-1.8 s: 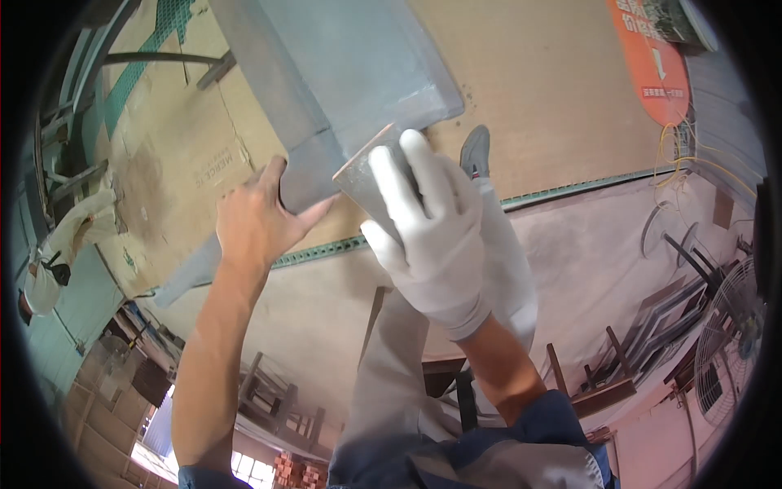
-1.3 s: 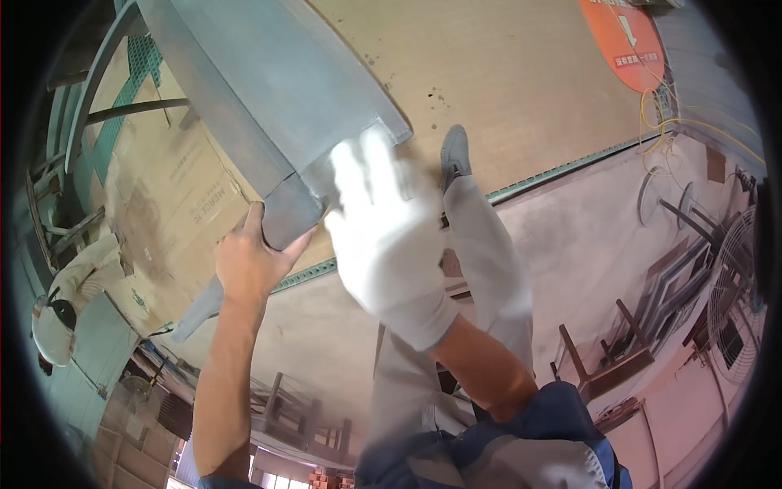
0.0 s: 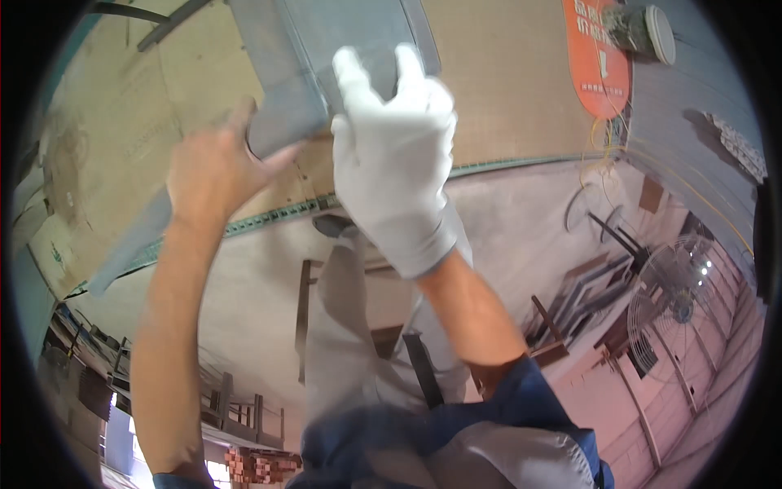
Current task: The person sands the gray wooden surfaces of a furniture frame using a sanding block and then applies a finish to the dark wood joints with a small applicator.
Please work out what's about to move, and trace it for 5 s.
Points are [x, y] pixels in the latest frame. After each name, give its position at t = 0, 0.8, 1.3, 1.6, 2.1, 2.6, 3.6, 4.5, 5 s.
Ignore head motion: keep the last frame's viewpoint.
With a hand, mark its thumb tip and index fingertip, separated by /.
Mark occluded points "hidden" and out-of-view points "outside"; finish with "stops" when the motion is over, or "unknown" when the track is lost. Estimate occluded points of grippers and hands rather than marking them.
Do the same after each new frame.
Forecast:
orange-edged dark sanding block: [364, 83] [372, 97] [432, 11] [472, 136] [459, 92] outside [455, 99] hidden hidden
left hand: [295, 149]/[251, 111] [294, 136]/[248, 101] outside outside outside outside outside/[223, 6] outside unknown
right hand: [359, 121]/[354, 62] [360, 104]/[378, 83] [420, 38]/outside [447, 155]/[469, 113] [436, 127]/[440, 65] outside [447, 134]/[434, 85] unknown

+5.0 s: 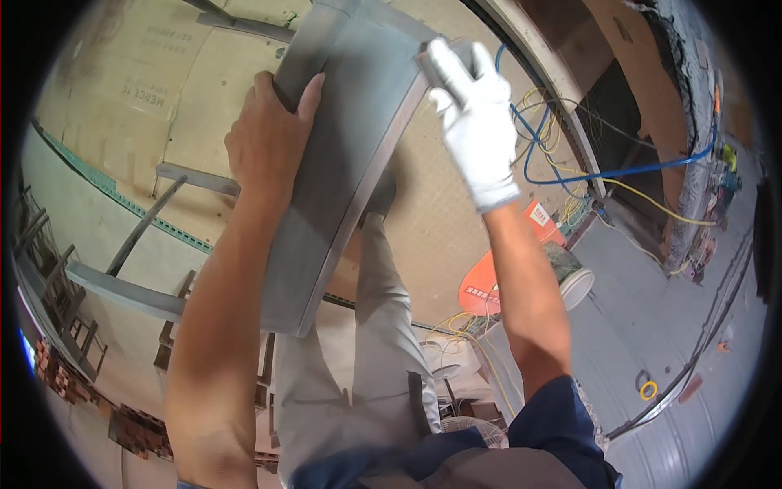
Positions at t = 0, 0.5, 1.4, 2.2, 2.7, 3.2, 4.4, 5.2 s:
orange-edged dark sanding block: [447, 68] [448, 73] [453, 57] [434, 32] [403, 20] [381, 72] [426, 25] [411, 11]
left hand: [318, 80]/[268, 90] [312, 98]/[267, 100] [311, 101]/[269, 102] [327, 107]/[280, 115] [313, 104]/[266, 117] [311, 105]/[265, 120] [325, 93]/[272, 111] [319, 89]/[271, 114]
right hand: [432, 86]/[442, 49] [432, 104]/[434, 56] [432, 77]/[444, 32] [445, 60]/[422, 11] [406, 36]/outside [417, 95]/[363, 45] [422, 56]/[400, 8] [412, 24]/outside

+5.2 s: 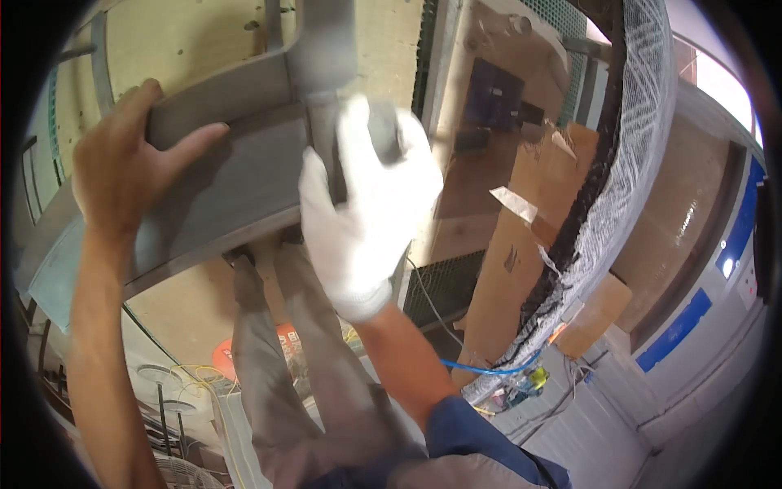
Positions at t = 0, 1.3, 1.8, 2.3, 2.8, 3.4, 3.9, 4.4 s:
orange-edged dark sanding block: [357, 144] [386, 119] [361, 140] [362, 193] [379, 128] [376, 149] [386, 186] [363, 193]
left hand: [208, 123]/[151, 107] [217, 122]/[147, 118] [215, 119]/[143, 125] [190, 122]/[152, 84] [215, 108]/[138, 115] [223, 109]/[147, 116] [225, 113]/[148, 121] [205, 125]/[154, 96]
right hand: [344, 151]/[365, 95] [375, 157]/[335, 106] [362, 181]/[332, 131] [384, 222]/[341, 182] [379, 186]/[344, 169] [383, 202]/[341, 190] [345, 225]/[353, 178] [325, 218]/[336, 182]

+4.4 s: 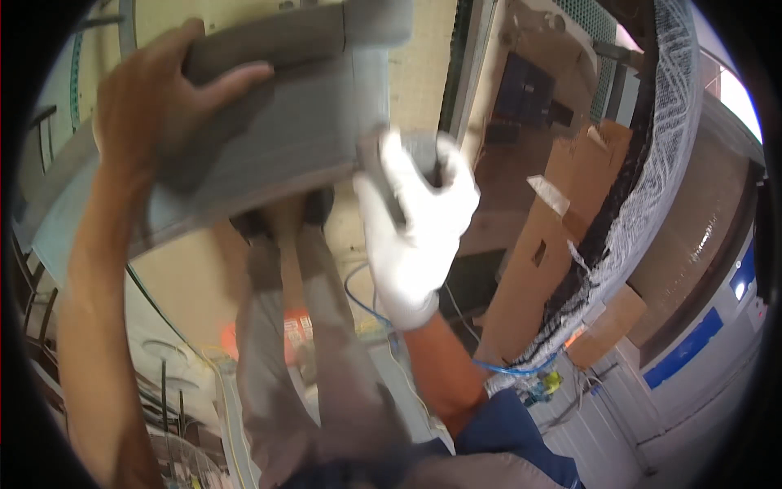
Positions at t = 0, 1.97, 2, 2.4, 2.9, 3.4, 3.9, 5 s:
orange-edged dark sanding block: [403, 169] [421, 99] [417, 76] [499, 31] [505, 337] [507, 300] hidden hidden
orange air blow gun with blue hose: hidden hidden hidden [584, 337] [584, 337] [576, 320] [627, 353] [355, 383]
left hand: [248, 72]/[195, 41] [245, 71]/[194, 49] [249, 72]/[199, 42] [247, 64]/[196, 40] [186, 59]/[178, 11] [415, 355]/[425, 342] [309, 351]/[303, 341] [94, 275]/[88, 250]
right hand: [369, 180]/[387, 140] [400, 69]/[461, 35] [388, 76]/[448, 38] [529, 33]/[609, 35] [536, 370]/[560, 366] [563, 326]/[555, 325] [624, 355]/[631, 329] [404, 338]/[421, 332]

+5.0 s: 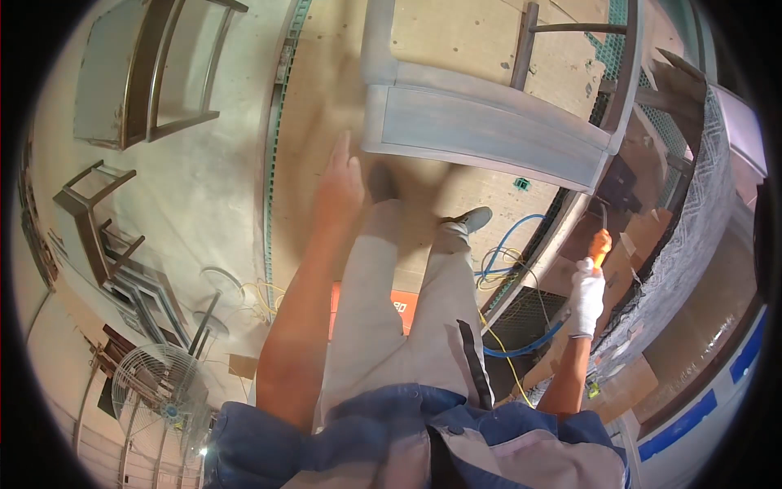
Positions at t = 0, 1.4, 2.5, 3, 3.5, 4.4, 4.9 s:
orange air blow gun with blue hose: [599, 247] [604, 322] [597, 367] [604, 362] stops
pale gray sanding pad: [631, 348] [631, 348] hidden hidden [588, 192] [569, 175] [578, 138]
left hand: [352, 158]/[341, 138] [533, 201]/[524, 215] [503, 172]/[521, 142] [442, 138]/[440, 101] [416, 116]/[423, 83] [464, 96]/[461, 64] [460, 92]/[462, 61]
right hand: [587, 258]/[580, 269] [596, 338]/[584, 327] [611, 349]/[608, 348] [624, 369]/[624, 371] [586, 204]/[604, 188] [567, 172]/[587, 166] [576, 141]/[606, 151]

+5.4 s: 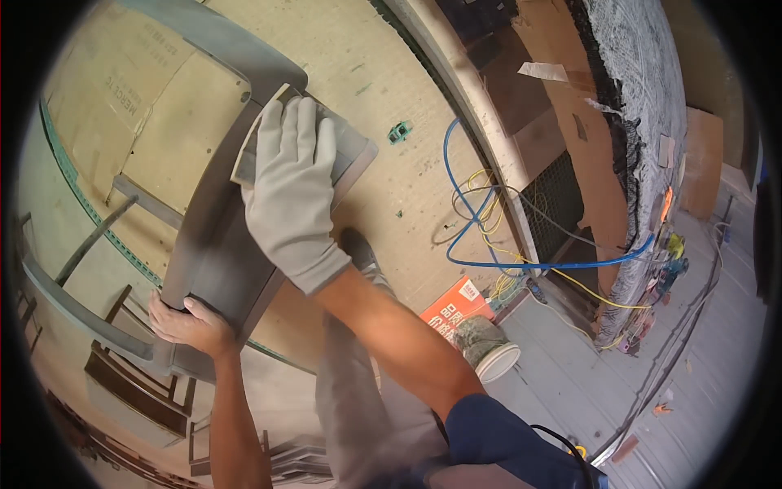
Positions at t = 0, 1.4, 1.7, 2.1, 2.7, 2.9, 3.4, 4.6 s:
pale gray sanding pad: [271, 137] [258, 233] [278, 236] [243, 320] [195, 374] [199, 349] [208, 346] [221, 348]
left hand: [184, 298]/[152, 290] [188, 285]/[158, 278] [182, 285]/[156, 277] [166, 358]/[144, 347] [202, 372]/[201, 361] [201, 347]/[205, 325] [192, 359]/[196, 328] [191, 358]/[195, 332]
right hand: [240, 162]/[289, 89] [273, 231]/[270, 178] [292, 228]/[295, 180] [248, 308]/[237, 286] [217, 363]/[193, 352] [227, 337]/[197, 335] [228, 348]/[193, 343] [260, 344]/[228, 338]

